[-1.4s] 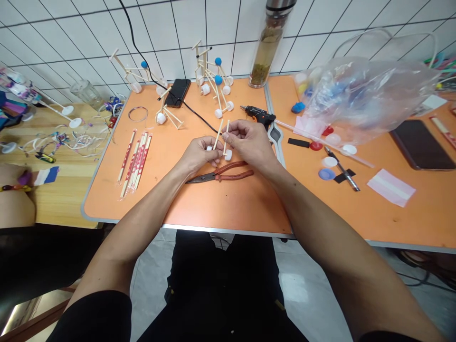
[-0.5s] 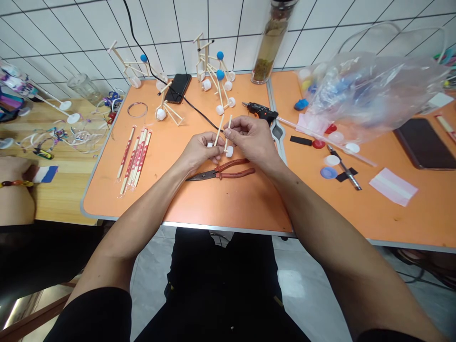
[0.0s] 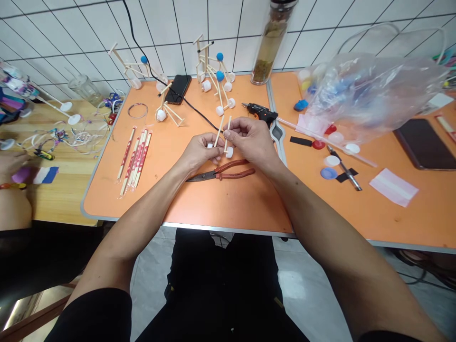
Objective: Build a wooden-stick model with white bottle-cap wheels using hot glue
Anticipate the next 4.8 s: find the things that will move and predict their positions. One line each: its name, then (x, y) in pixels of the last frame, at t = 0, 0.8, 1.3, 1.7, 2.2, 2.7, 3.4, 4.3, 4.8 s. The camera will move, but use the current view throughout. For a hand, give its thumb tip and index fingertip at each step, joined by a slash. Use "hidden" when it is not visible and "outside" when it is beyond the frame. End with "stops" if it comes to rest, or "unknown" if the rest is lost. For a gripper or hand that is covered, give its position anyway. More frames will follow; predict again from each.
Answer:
short wooden stick: (227, 134) (228, 132) (228, 133) (227, 133) (227, 133) (227, 134) (243, 121) (235, 128) (234, 130)
left hand: (225, 152)/(223, 147) (225, 151)/(222, 146) (225, 151)/(223, 146) (226, 151)/(223, 146) (226, 151)/(222, 146) (226, 151)/(222, 146) (225, 145)/(220, 144) (214, 128)/(214, 132) (212, 134)/(215, 135)
right hand: (221, 133)/(224, 133) (221, 133)/(224, 133) (221, 133)/(224, 133) (221, 134)/(223, 134) (221, 134)/(223, 134) (220, 133)/(223, 134) (233, 113)/(234, 123) (224, 140)/(225, 135) (223, 133)/(227, 138)

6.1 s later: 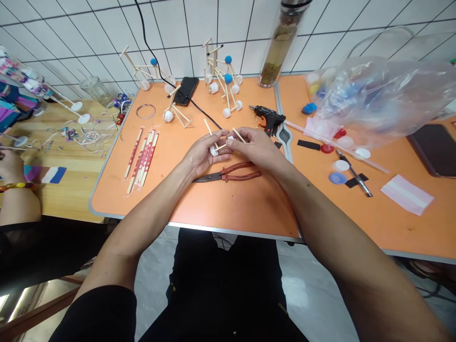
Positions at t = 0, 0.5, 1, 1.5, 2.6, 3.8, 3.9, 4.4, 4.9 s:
short wooden stick: (240, 136) (249, 125) (233, 127) (227, 132) stops
left hand: (224, 132)/(228, 133) (228, 138)/(230, 140) (227, 140)/(229, 142) (229, 142)/(229, 143) (231, 143)/(228, 146) stops
right hand: (226, 141)/(229, 146) (241, 125)/(237, 131) (227, 124)/(227, 125) (225, 131)/(222, 132) stops

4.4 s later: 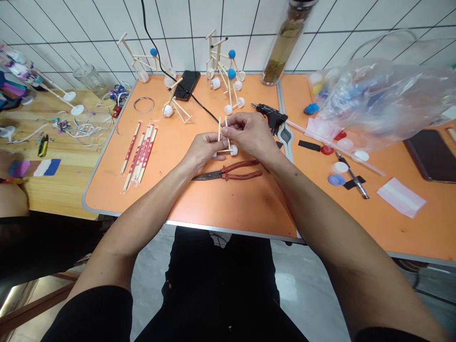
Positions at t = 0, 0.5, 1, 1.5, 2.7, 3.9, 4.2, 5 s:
stick axle frame with two white bottle-cap wheels: (223, 150) (223, 149) (223, 149) (224, 150) (224, 148) (218, 142) stops
short wooden stick: (228, 133) (228, 132) (229, 131) (230, 132) (236, 128) (204, 121) stops
black hot glue gun: (271, 114) (271, 114) (271, 114) (271, 114) (271, 114) (272, 113) (270, 111) (276, 95)
left hand: (233, 142)/(229, 144) (234, 142)/(229, 144) (234, 136)/(231, 143) (232, 140)/(231, 139) (233, 131)/(226, 123) (213, 108)/(206, 119) (212, 111)/(207, 121) (210, 111)/(206, 119)
right hand: (225, 131)/(223, 132) (224, 131)/(224, 131) (227, 129)/(224, 129) (228, 129)/(226, 129) (229, 122)/(229, 125) (270, 127)/(278, 119) (265, 131)/(274, 116) (271, 109)/(284, 109)

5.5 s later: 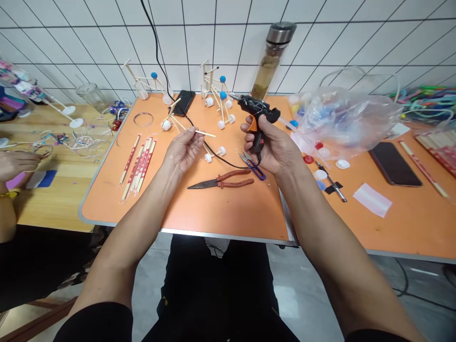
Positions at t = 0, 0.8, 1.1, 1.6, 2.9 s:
black hot glue gun: (258, 110) (249, 135) stops
right hand: (249, 115)/(253, 121) (243, 143)/(241, 148) (242, 144)/(241, 149) (241, 144)/(241, 149) (242, 144)/(240, 146)

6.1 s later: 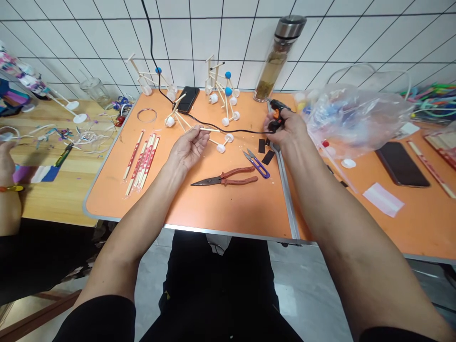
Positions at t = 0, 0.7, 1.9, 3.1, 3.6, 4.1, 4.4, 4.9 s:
stick axle frame with two white bottle-cap wheels: (222, 143) (222, 143) (219, 154) (226, 143) (231, 142) stops
short wooden stick: (207, 129) (212, 132) (202, 125) (205, 127) (213, 126) (219, 130) stops
black hot glue gun: (277, 110) (261, 121) stops
left hand: (198, 128)/(202, 126) (202, 128)/(205, 129) (193, 116)/(196, 119) (195, 118)/(198, 121) (201, 118)/(202, 122) (207, 121)/(207, 125) stops
right hand: (280, 109)/(276, 110) (263, 140)/(261, 136) (227, 152)/(226, 158) (227, 141)/(228, 140) (226, 143)/(229, 140) (227, 140)/(231, 139) stops

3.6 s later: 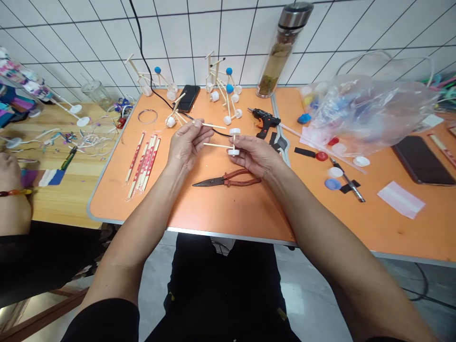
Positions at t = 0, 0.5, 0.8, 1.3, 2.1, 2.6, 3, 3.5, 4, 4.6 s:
left hand: (201, 118)/(203, 121) (208, 121)/(208, 124) (209, 121)/(209, 125) (208, 122)/(207, 125) (207, 126)/(207, 126) (207, 126)/(207, 127) (209, 125)/(208, 127) (208, 126)/(207, 127) stops
right hand: (228, 142)/(231, 139) (229, 140)/(233, 138) (228, 139)/(234, 139) (228, 138)/(232, 138) (228, 140)/(234, 134) stops

